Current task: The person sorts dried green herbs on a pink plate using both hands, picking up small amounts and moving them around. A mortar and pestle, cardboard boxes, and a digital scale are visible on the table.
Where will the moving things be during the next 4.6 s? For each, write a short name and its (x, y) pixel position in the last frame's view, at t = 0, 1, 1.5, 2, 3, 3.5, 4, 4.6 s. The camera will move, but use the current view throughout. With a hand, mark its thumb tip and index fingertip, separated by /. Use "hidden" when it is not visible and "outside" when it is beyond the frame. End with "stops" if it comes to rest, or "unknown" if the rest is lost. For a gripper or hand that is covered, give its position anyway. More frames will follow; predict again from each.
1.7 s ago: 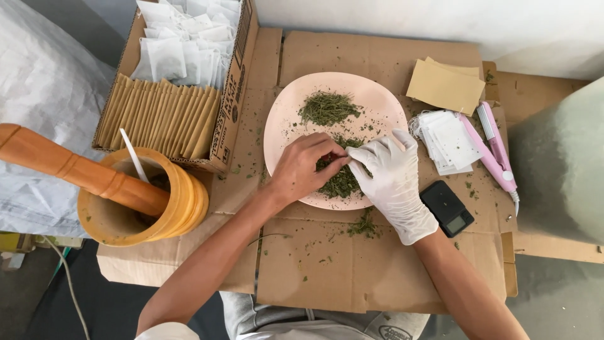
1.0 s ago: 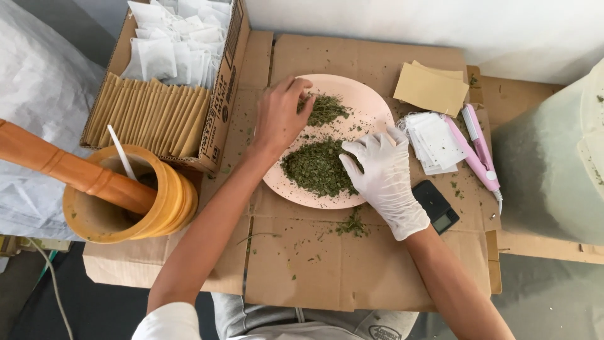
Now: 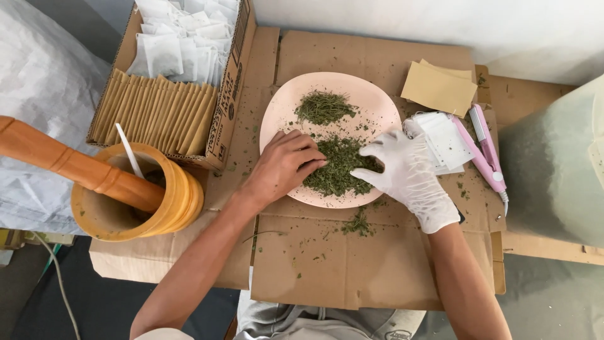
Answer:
left hand: (322, 162)/(321, 163) (333, 167)/(337, 160) (334, 160)/(335, 162) (328, 95)/(329, 102) (320, 158)/(324, 144) (325, 162)/(327, 151) (321, 161)/(325, 153) (325, 164)/(326, 157)
right hand: (352, 171)/(362, 152) (349, 161)/(352, 160) (348, 161)/(346, 160) (348, 155)/(349, 152) (342, 163)/(342, 154) (349, 157)/(350, 138) (356, 153)/(350, 146) (346, 160)/(348, 158)

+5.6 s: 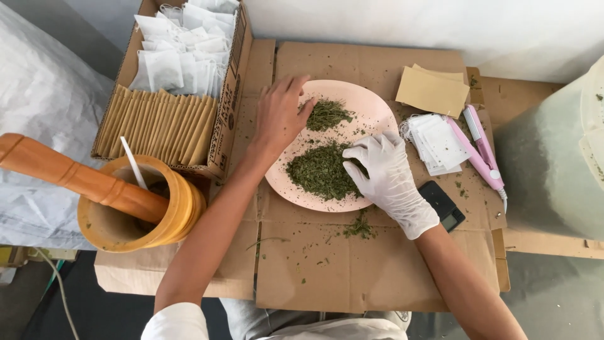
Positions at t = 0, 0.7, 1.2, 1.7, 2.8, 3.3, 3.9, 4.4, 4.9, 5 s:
left hand: (313, 96)/(308, 81) (308, 170)/(309, 165) (314, 161)/(317, 161) (323, 166)/(325, 164) (313, 100)/(312, 103) (303, 150)/(305, 143) (312, 169)/(313, 168) (317, 170)/(320, 171) stops
right hand: (341, 160)/(342, 154) (343, 161)/(340, 153) (330, 167)/(328, 154) (332, 164)/(331, 164) (337, 158)/(336, 154) (333, 173)/(335, 161) (339, 162)/(335, 162) (333, 164)/(324, 156) (338, 159)/(334, 159) (336, 161)/(332, 161)

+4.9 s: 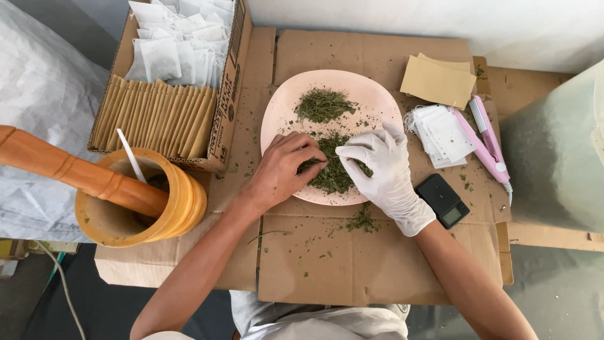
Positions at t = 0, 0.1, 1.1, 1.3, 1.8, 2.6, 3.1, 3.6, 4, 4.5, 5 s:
left hand: (321, 164)/(324, 163) (322, 164)/(324, 163) (332, 160)/(334, 164) (331, 159)/(332, 165) (327, 88)/(325, 94) (313, 170)/(315, 163) (314, 164)/(316, 166) (315, 164)/(320, 156) (316, 167)/(319, 157) (321, 168)/(324, 158) (325, 163)/(327, 164)
right hand: (341, 153)/(337, 153) (339, 154)/(335, 154) (339, 154)/(335, 155) (337, 155)/(334, 152) (342, 154)/(344, 146) (343, 160)/(343, 153) (347, 159)/(346, 156) (352, 166)/(360, 151) (344, 160)/(348, 144) (343, 157)/(344, 154) (338, 162)/(338, 158)

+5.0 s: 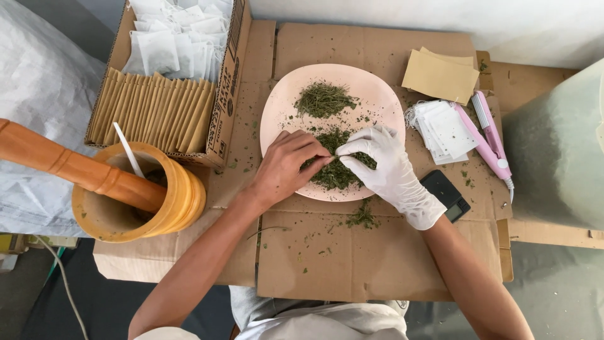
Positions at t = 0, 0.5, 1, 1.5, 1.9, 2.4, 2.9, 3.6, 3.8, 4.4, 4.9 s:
left hand: (326, 159)/(329, 159) (318, 87)/(319, 90) (310, 118)/(312, 115) (319, 162)/(320, 156) (324, 161)/(325, 156) (328, 156)/(329, 154) (330, 158)/(331, 155) (322, 145)/(325, 145) (324, 145)/(326, 142) (332, 158)/(334, 151) (332, 157)/(335, 156)
right hand: (340, 158)/(340, 153) (348, 149)/(350, 140) (347, 160)/(349, 150) (337, 165)/(337, 152) (331, 163)/(331, 153) (334, 156)/(332, 151) (338, 154)/(340, 156) (352, 144)/(349, 145) (355, 145)/(349, 141) (347, 152)/(349, 150) (346, 154)/(348, 154)

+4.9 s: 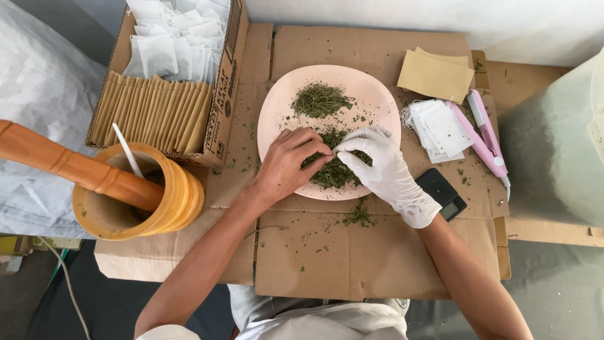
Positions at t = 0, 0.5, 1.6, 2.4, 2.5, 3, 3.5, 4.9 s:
left hand: (327, 157)/(330, 156) (333, 160)/(328, 156) (326, 154)/(327, 154) (326, 158)/(328, 152) (327, 155)/(330, 150) (329, 147)/(331, 147) (314, 91)/(314, 90) (309, 152)/(313, 148)
right hand: (341, 154)/(342, 154) (343, 150)/(343, 151) (344, 148)/(344, 149) (340, 149)/(335, 148) (341, 148)/(337, 147) (341, 146)/(338, 136) (343, 145)/(345, 136) (351, 148)/(348, 146)

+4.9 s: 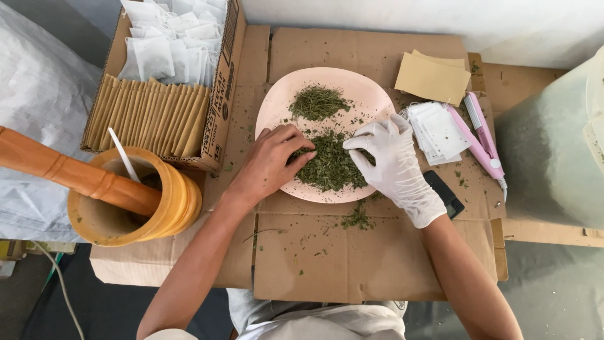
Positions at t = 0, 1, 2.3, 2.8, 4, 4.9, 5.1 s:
left hand: (309, 153)/(312, 149) (320, 160)/(324, 154) (312, 169)/(316, 145) (315, 157)/(315, 159) (328, 156)/(326, 152) (315, 91)/(314, 89) (320, 90)/(313, 88)
right hand: (350, 149)/(347, 147) (348, 149)/(341, 144) (332, 164)/(336, 148) (334, 161)/(333, 140) (335, 148)/(333, 141) (362, 135)/(360, 126) (350, 142)/(350, 136)

